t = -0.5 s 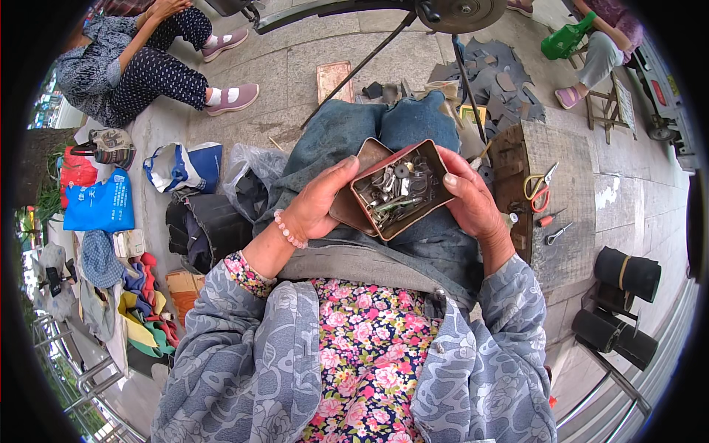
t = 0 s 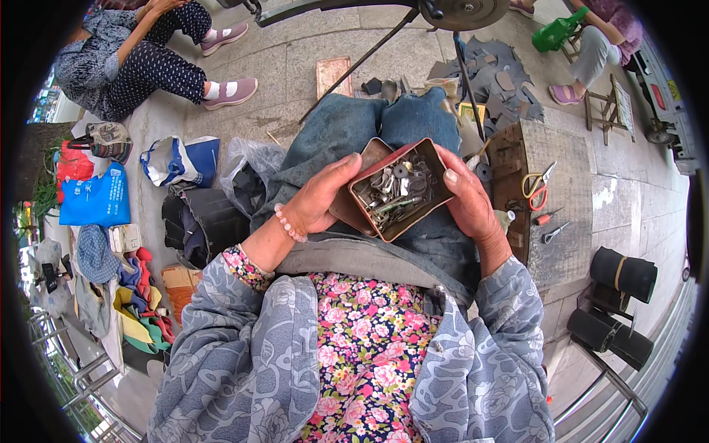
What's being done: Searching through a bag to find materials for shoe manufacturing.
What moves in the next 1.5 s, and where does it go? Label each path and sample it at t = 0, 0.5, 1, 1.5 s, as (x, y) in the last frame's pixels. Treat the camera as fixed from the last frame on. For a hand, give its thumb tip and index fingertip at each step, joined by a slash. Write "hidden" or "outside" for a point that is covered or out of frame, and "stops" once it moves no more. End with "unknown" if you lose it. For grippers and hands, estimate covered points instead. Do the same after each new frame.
red tin box of small metal parts: (401, 189) (383, 204) (403, 223) (398, 221)
translucent plastic bag with dark materials: (249, 177) (249, 177) (249, 177) (282, 185)
left hand: (354, 155)/(382, 166) (362, 156)/(390, 178) (302, 163)/(302, 147) (262, 180)/(250, 174)
right hand: (449, 171)/(423, 147) (418, 166)/(398, 143) (426, 204)/(408, 167) (423, 200)/(410, 165)

